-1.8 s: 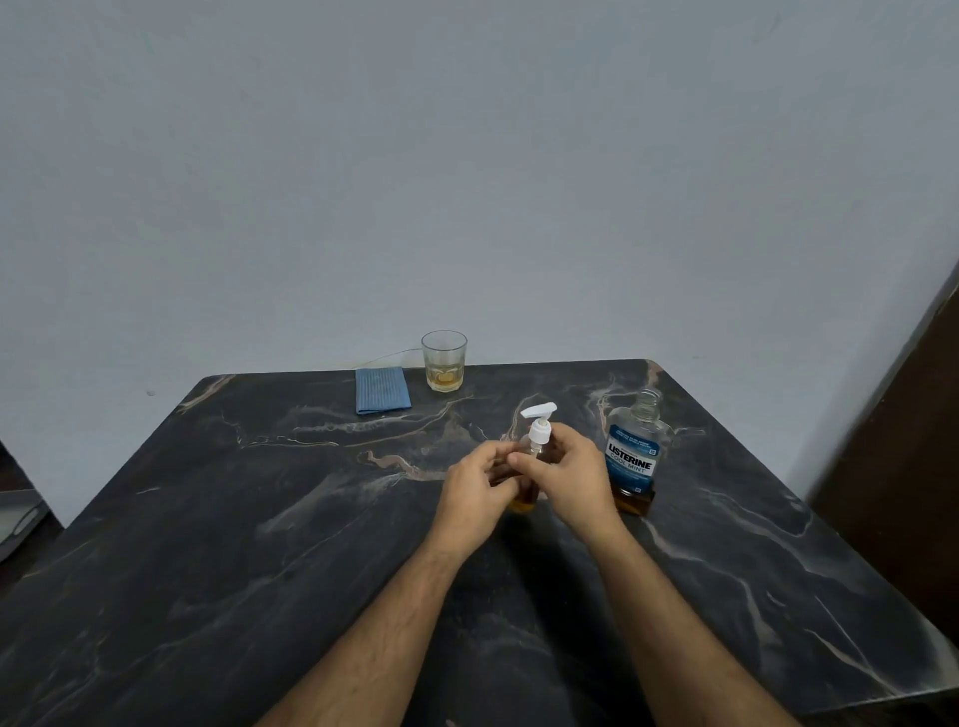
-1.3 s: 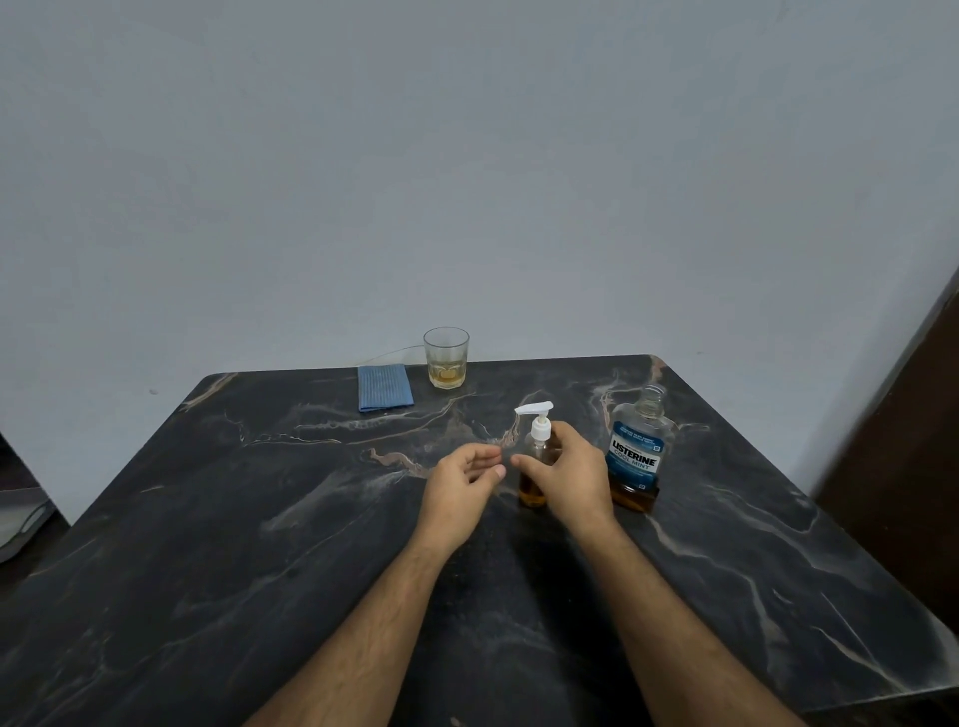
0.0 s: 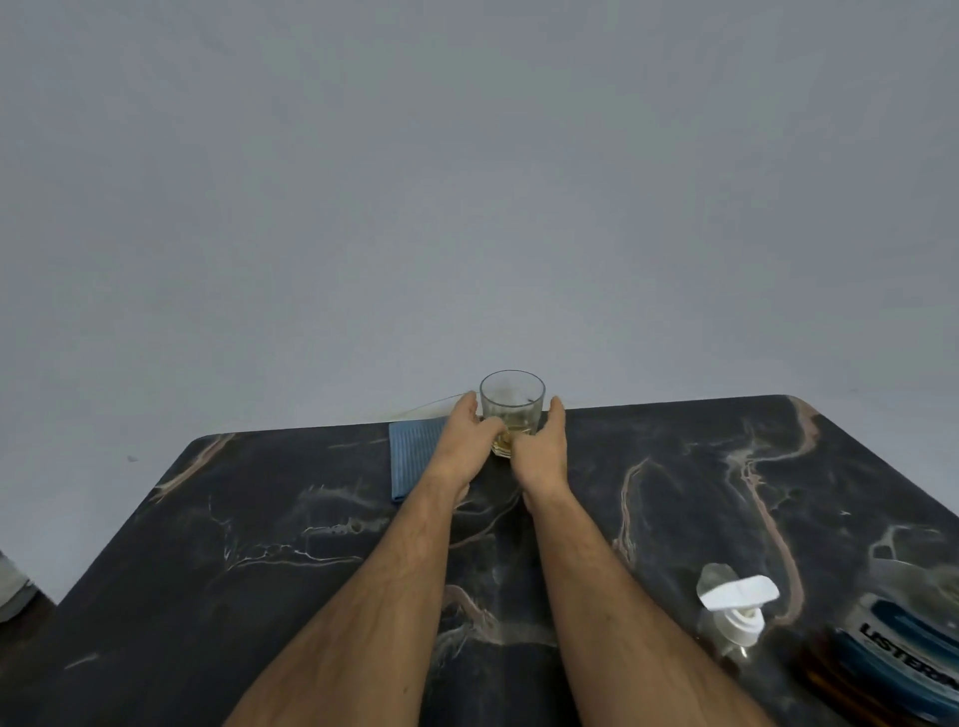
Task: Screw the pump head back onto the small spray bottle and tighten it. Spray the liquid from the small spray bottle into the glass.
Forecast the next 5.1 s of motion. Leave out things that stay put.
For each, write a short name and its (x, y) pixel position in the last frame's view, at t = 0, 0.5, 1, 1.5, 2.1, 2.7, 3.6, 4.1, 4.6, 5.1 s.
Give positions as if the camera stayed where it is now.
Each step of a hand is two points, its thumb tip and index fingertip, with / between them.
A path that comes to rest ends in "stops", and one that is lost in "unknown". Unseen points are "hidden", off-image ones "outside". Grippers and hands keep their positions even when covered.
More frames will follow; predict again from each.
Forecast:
small clear pump bottle: (728, 637) (728, 637) (728, 637) (728, 637) (696, 657) outside outside outside outside outside
drinking glass: (511, 411) (495, 439) (502, 557) (548, 652) (549, 654) (586, 640) (608, 669) stops
left hand: (500, 433)/(486, 398) (509, 462)/(481, 417) (532, 590)/(478, 510) (591, 701)/(508, 586) (592, 696)/(504, 577) (638, 693)/(543, 556) (667, 718)/(577, 581) (665, 717)/(574, 579) (670, 717)/(573, 573) (667, 717)/(579, 580)
right hand: (505, 432)/(538, 397) (502, 459)/(496, 423) (519, 592)/(513, 517) outside/(831, 726) (678, 686)/(697, 571) outside/(793, 599) outside/(705, 628) outside/(710, 603) outside/(718, 629) outside/(730, 591)

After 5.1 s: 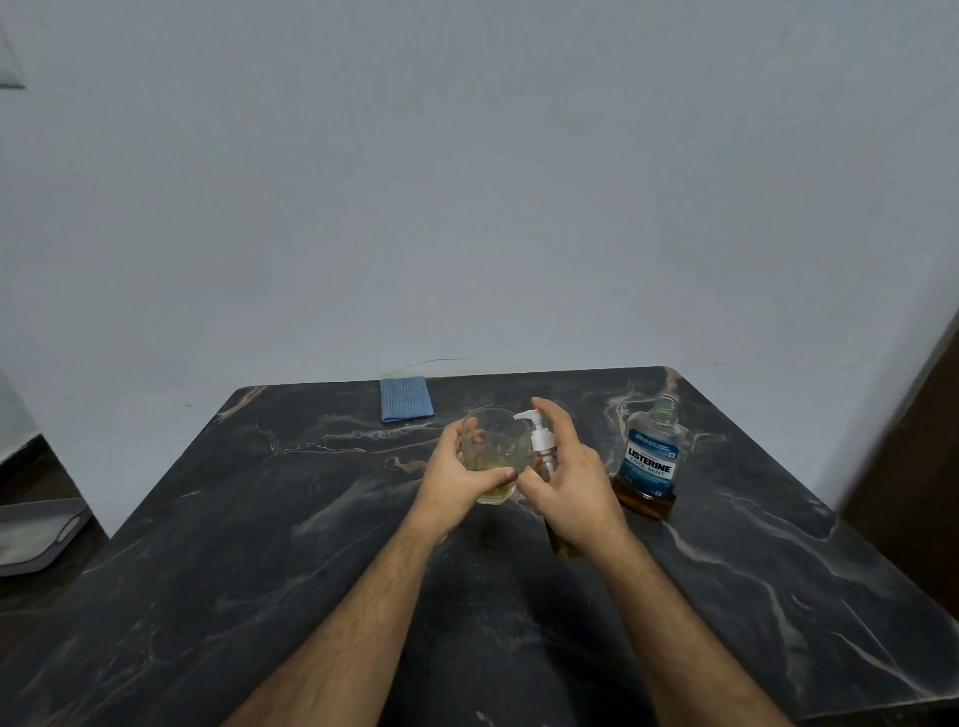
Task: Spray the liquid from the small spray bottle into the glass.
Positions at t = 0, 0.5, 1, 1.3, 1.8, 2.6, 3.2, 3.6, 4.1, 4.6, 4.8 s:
small clear pump bottle: (550, 472) (552, 469) (567, 462) (570, 458) (564, 471) (570, 464) stops
drinking glass: (493, 456) (495, 456) (488, 456) (482, 455) (480, 456) (456, 423) (453, 367) stops
left hand: (516, 475)/(480, 421) (516, 476)/(480, 420) (511, 473)/(468, 422) (503, 470)/(462, 423) (501, 472)/(460, 425) (474, 434)/(442, 394) (443, 382)/(438, 356) (437, 380)/(441, 356) (437, 378)/(423, 359) (456, 415)/(463, 404) (491, 451)/(499, 442)
right hand: (516, 470)/(532, 397) (517, 466)/(540, 391) (545, 442)/(584, 387) (554, 457)/(575, 402) (551, 476)/(563, 418) (452, 443)/(479, 401) (456, 388)/(469, 353) (456, 386)/(468, 352) (456, 385)/(482, 359) (464, 401)/(464, 377) (497, 434)/(491, 422)

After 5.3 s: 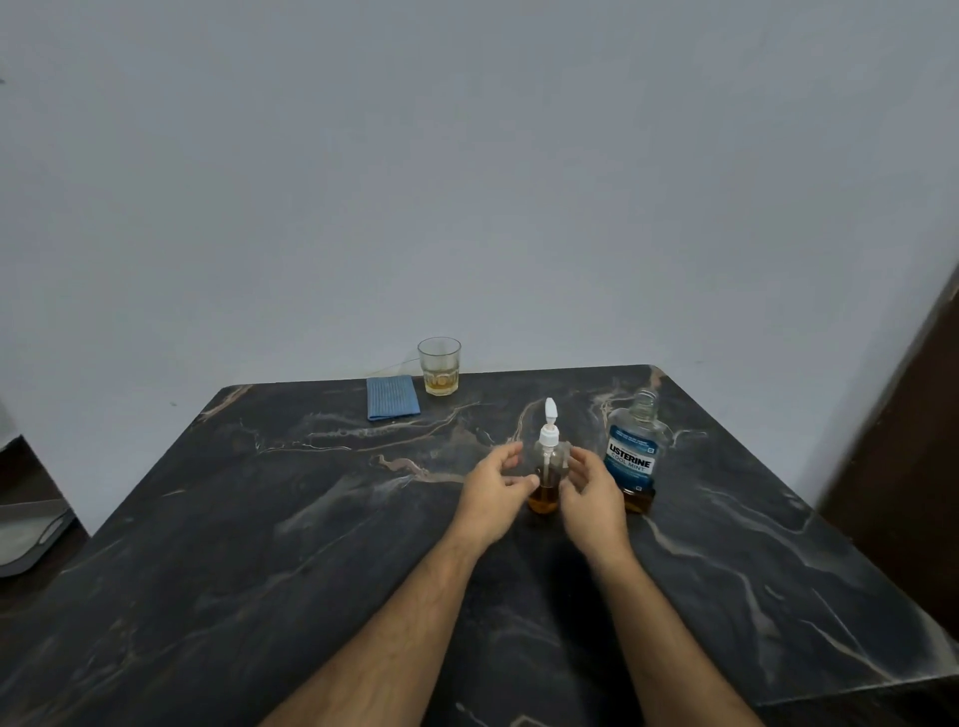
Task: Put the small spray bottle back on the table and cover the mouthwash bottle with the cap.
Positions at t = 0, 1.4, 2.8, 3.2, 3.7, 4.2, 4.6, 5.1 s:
small clear pump bottle: (547, 468) (502, 379) (499, 358) stops
Listerine mouthwash bottle: (634, 453) (634, 453) (634, 453) (634, 453) (627, 444) (616, 457) (539, 435) (518, 445)
left hand: (536, 479)/(521, 439) (493, 377)/(491, 371) (488, 399)/(488, 373) (518, 434)/(524, 411) (632, 467)/(604, 403) (635, 458)/(606, 416) (553, 434)/(525, 395) (530, 444)/(505, 407)
right hand: (565, 487)/(567, 449) (498, 399)/(508, 381) (508, 374)/(513, 364) (533, 418)/(535, 397) (643, 460)/(639, 453) (668, 459)/(665, 453) (608, 454)/(609, 441) (560, 447)/(573, 444)

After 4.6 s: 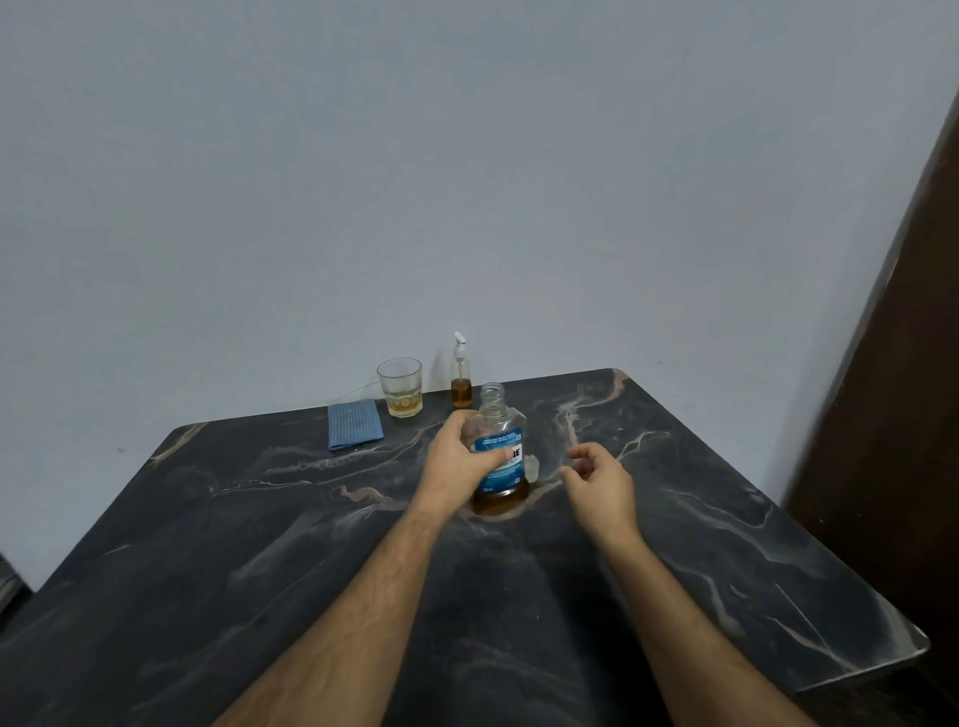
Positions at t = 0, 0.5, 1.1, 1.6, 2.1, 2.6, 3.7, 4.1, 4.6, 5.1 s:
Listerine mouthwash bottle: (498, 453) (478, 465) (486, 465) (493, 454) (492, 463) (490, 463) (495, 471) (497, 468) (495, 480) (500, 480)
translucent mouthwash cap: (532, 468) (527, 467) (524, 400) (515, 386) (500, 386) (493, 387) (490, 394) (493, 393) (490, 401) (485, 408)
left hand: (509, 452)/(480, 414) (488, 464)/(461, 427) (496, 467)/(471, 426) (511, 452)/(486, 410) (510, 456)/(485, 408) (508, 456)/(479, 407) (510, 473)/(490, 422) (512, 462)/(496, 420) (506, 474)/(499, 434) (510, 475)/(497, 437)
right hand: (568, 466)/(568, 453) (523, 462)/(536, 457) (515, 413)/(528, 389) (519, 384)/(501, 363) (504, 384)/(485, 365) (468, 395)/(490, 357) (477, 394)/(464, 370) (478, 387)/(470, 380) (486, 392)/(462, 380) (478, 398)/(465, 383)

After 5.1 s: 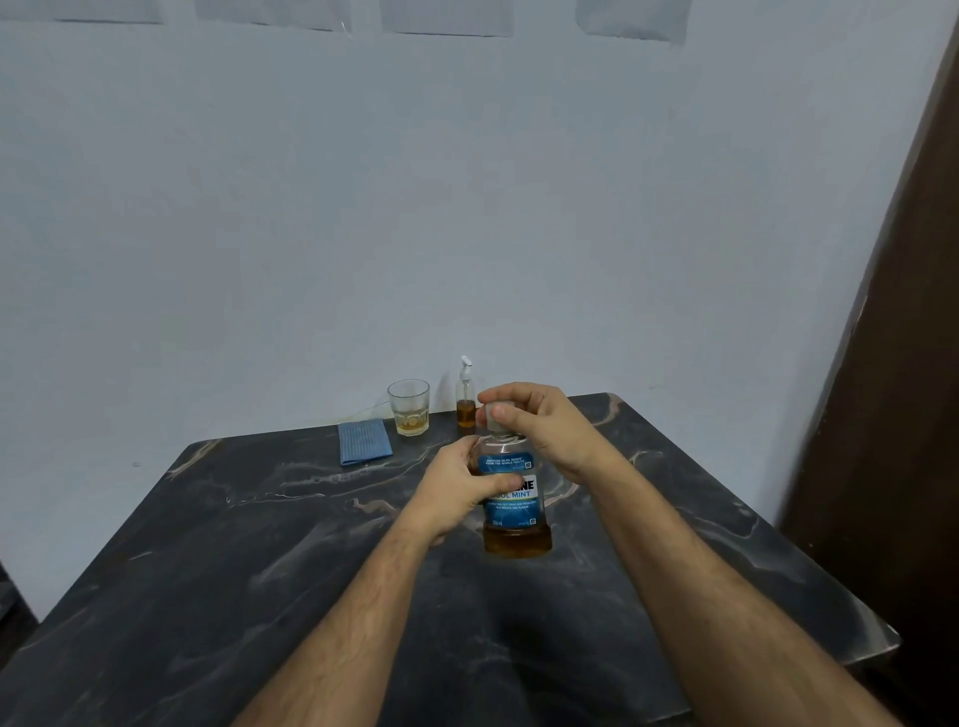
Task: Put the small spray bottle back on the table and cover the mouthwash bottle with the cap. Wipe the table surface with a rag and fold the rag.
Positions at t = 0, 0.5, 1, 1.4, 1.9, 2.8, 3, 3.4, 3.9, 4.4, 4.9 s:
Listerine mouthwash bottle: (511, 486) (498, 483) (507, 473) (521, 424) (517, 391) stops
translucent mouthwash cap: (499, 418) (490, 420) (508, 411) (521, 376) (517, 352) stops
left hand: (520, 481)/(508, 447) (508, 482)/(488, 444) (501, 487)/(491, 455) (503, 442)/(499, 427) (506, 401)/(500, 393) (510, 411)/(498, 396) (486, 418)/(478, 403) (402, 452)/(393, 436) (335, 440)/(324, 433) (347, 443)/(334, 451) (356, 420)/(351, 429)
right hand: (493, 410)/(480, 397) (514, 481)/(513, 447) (524, 489)/(519, 474) (536, 436)/(531, 422) (530, 398)/(525, 386) (541, 395)/(545, 384) (518, 403)/(520, 401) (432, 447)/(434, 444) (393, 440)/(394, 437) (386, 440)/(388, 437) (379, 430)/(379, 423)

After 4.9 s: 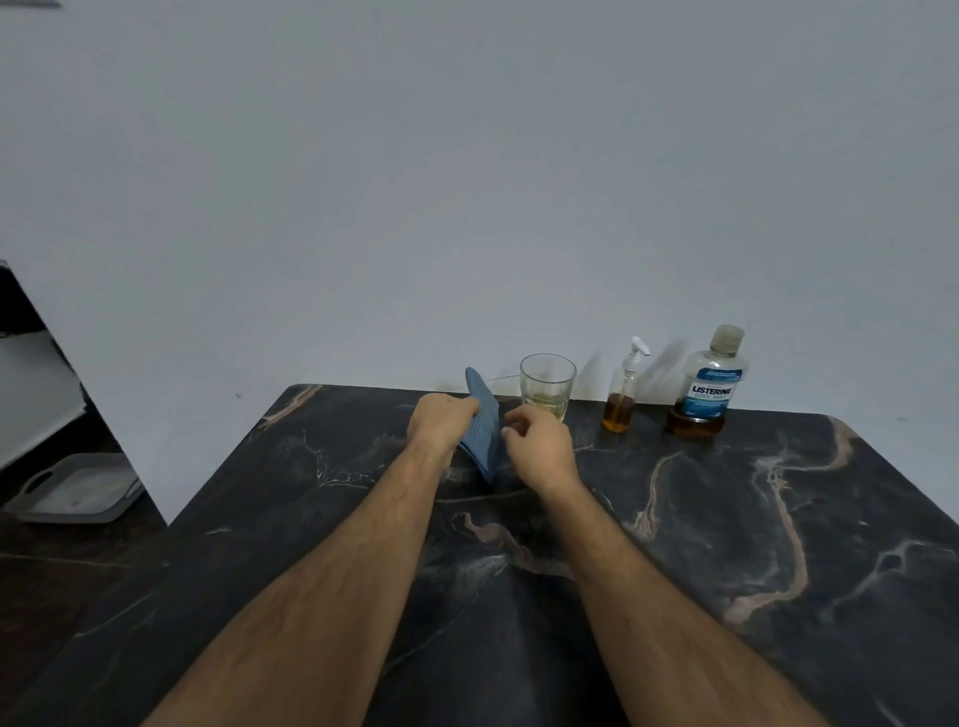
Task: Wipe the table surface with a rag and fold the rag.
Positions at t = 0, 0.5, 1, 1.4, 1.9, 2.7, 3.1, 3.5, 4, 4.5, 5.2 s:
folded blue rag: (481, 426) (578, 596) outside outside outside (399, 661) outside (643, 673) (611, 582) outside outside
left hand: (480, 407)/(472, 417) (593, 575)/(599, 569) outside/(544, 721) outside outside/(292, 726) outside/(284, 715) outside/(318, 670) (390, 704)/(379, 640) (393, 701)/(388, 641) (423, 695)/(412, 635) (534, 681)/(511, 615)
right hand: (508, 426)/(508, 415) (578, 520)/(578, 534) (766, 714)/outside outside outside (355, 695)/(369, 617) outside/(525, 666) (603, 689)/(604, 613) (571, 580)/(586, 532) outside outside

